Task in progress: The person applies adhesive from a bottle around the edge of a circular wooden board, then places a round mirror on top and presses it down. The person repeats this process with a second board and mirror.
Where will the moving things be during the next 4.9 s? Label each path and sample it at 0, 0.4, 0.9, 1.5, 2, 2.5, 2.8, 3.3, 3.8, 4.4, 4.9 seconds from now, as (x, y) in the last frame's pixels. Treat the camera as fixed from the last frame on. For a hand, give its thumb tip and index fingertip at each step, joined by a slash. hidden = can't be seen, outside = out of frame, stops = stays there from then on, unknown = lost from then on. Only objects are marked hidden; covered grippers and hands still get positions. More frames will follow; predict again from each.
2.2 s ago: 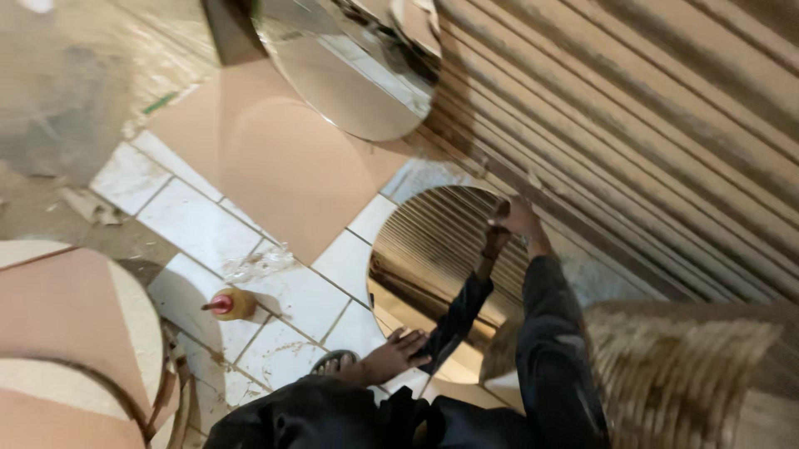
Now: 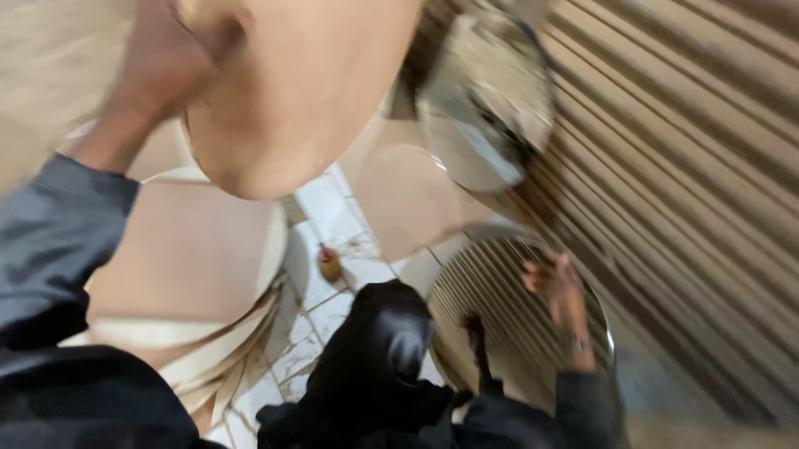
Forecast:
round wooden board with brown panel: (300, 69) (514, 255) (514, 343) (520, 344) (525, 340) (526, 338) (527, 340) (522, 350) (521, 352) (527, 350) (530, 342)
glue bottle with red nozzle: (328, 263) (328, 263) (328, 263) (328, 263) (328, 263) (328, 263) (328, 263) (328, 263) (328, 263) (328, 263) (346, 277)
left hand: (231, 27)/outside (474, 313)/(482, 310) (440, 436)/(455, 435) (456, 341)/(460, 324) (452, 304)/(451, 285) (460, 303)/(454, 280) (459, 303)/(454, 276) (458, 308)/(454, 281) (455, 308)/(454, 281) (409, 331)/(406, 313) (361, 286)/(337, 266)
right hand: (565, 258)/(548, 248) (655, 369)/(611, 340) (569, 423)/(608, 422) (574, 419)/(620, 425) (579, 407)/(637, 415) (578, 405)/(630, 412) (579, 407)/(614, 413) (584, 417)/(605, 413) (584, 416)/(606, 411) (585, 412)/(616, 417) (528, 393)/(510, 370)

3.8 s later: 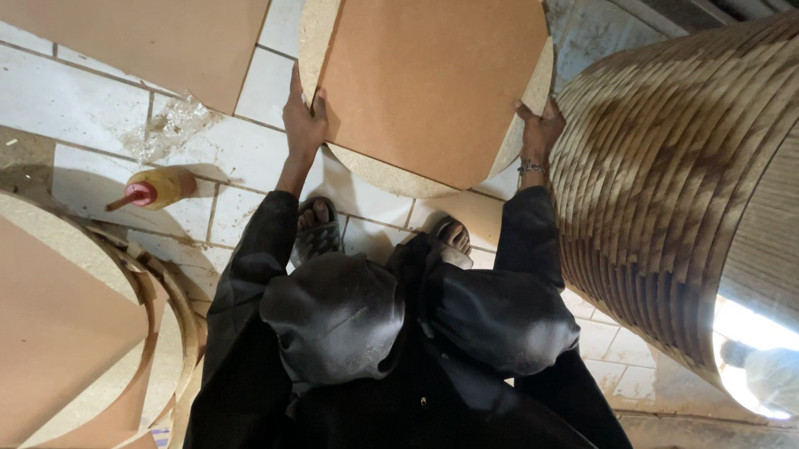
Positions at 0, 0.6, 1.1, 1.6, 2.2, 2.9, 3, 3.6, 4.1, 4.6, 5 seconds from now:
round wooden board with brown panel: (427, 77) (430, 60) (431, 57) (431, 57) (420, 62) (422, 61) (423, 61) (418, 68) (417, 70) (418, 71) (424, 63)
glue bottle with red nozzle: (160, 188) (160, 188) (159, 163) (435, 121) (436, 102) stops
left hand: (323, 80)/(293, 41) (297, 145)/(277, 126) (194, 142)/(136, 143) (434, 146)/(442, 94) (318, 56)/(285, 2) (317, 60)/(285, 7) (321, 56)/(287, 3) (321, 66)/(287, 20) (320, 68)/(282, 19) (331, 66)/(283, 16) (332, 60)/(289, 13)
right hand: (513, 95)/(532, 72) (513, 90)/(543, 71) (456, 123)/(425, 109) (405, 149)/(434, 106) (485, 115)/(548, 98) (492, 110)/(531, 86) (493, 107)/(533, 84) (494, 117)/(535, 96) (493, 114)/(535, 85) (492, 111)/(539, 88) (468, 106)/(405, 107)

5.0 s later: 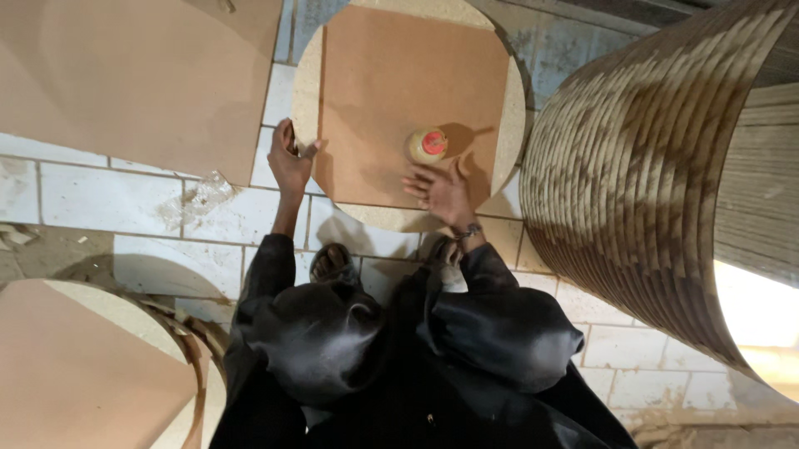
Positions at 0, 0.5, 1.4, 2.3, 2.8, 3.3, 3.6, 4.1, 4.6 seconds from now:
glue bottle with red nozzle: (428, 145) (464, 49) outside (509, 42) (368, 36) (359, 88) (359, 124) (412, 77) (556, 132)
left hand: (328, 126)/(287, 96) (330, 136)/(303, 128) (327, 140)/(302, 129) (325, 135)/(303, 150) (352, 243)/(332, 223) (360, 261)/(350, 244) (358, 253)/(352, 241) (360, 258)/(356, 244) (357, 272)/(357, 252)
right hand: (457, 141)/(401, 152) (467, 32)/(485, 17) outside (498, 17)/(546, 1) (351, 23)/outside (342, 88)/(370, 39) (350, 131)/(365, 87) (387, 82)/(431, 38) (547, 124)/(604, 121)

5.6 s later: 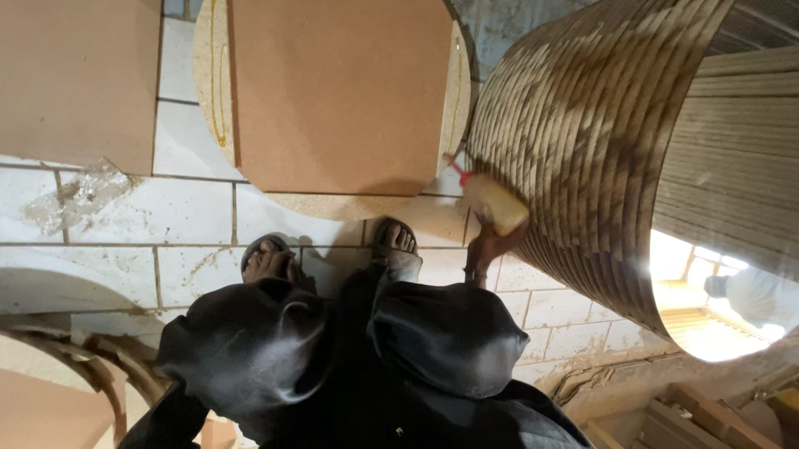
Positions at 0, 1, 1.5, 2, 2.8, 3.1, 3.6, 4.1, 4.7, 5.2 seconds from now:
glue bottle with red nozzle: (493, 202) (409, 193) (382, 198) (474, 211) (355, 133) (281, 137) (120, 204) (113, 202) stops
left hand: (298, 257)/(293, 246) (302, 260)/(298, 239) (298, 253)/(296, 240) (298, 223)/(289, 204) (319, 194)/(294, 169) (307, 153)/(258, 115) (146, 189)/(70, 201) (315, 207)/(260, 168) (321, 194)/(242, 160) (318, 194)/(251, 160)
right hand: (488, 197)/(524, 196) (415, 201)/(436, 172) (380, 207)/(404, 174) (470, 221)/(495, 198) (385, 127)/(364, 125) (317, 131)/(288, 149) (450, 126)/(499, 102) (438, 130)/(465, 103) (438, 131)/(465, 101) (436, 132)/(454, 107)

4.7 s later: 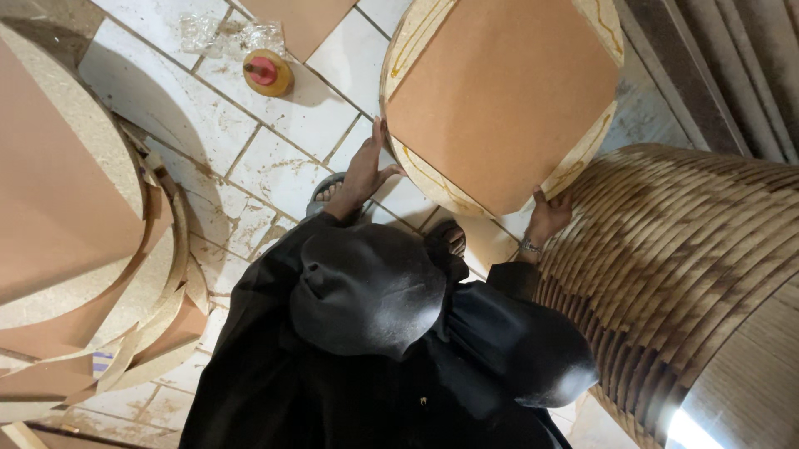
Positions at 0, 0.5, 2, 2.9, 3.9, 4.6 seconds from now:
round mirror: hidden hidden hidden outside outside (550, 4)
left hand: (416, 169)/(377, 101) (414, 168)/(386, 106) outside (333, 126)/(332, 135) (339, 123)/(335, 125) outside
right hand: (535, 177)/(571, 168) (535, 177)/(559, 167) (604, 162)/(574, 151) outside unknown

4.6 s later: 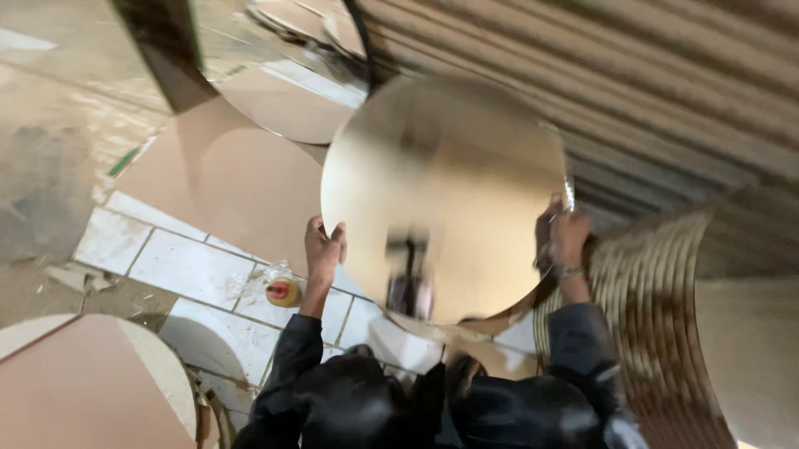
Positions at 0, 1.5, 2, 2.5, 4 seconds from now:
round mirror: (444, 200) (443, 255) (442, 258) (444, 257) (448, 254)
left hand: (344, 220)/(335, 220) (372, 258)/(354, 256) (371, 263)/(357, 258) (377, 261)/(359, 252) (391, 247)/(360, 222)
right hand: (564, 193)/(560, 210) (532, 259)/(544, 279) (533, 275)/(552, 283) (518, 280)/(537, 268) (541, 280)/(537, 274)

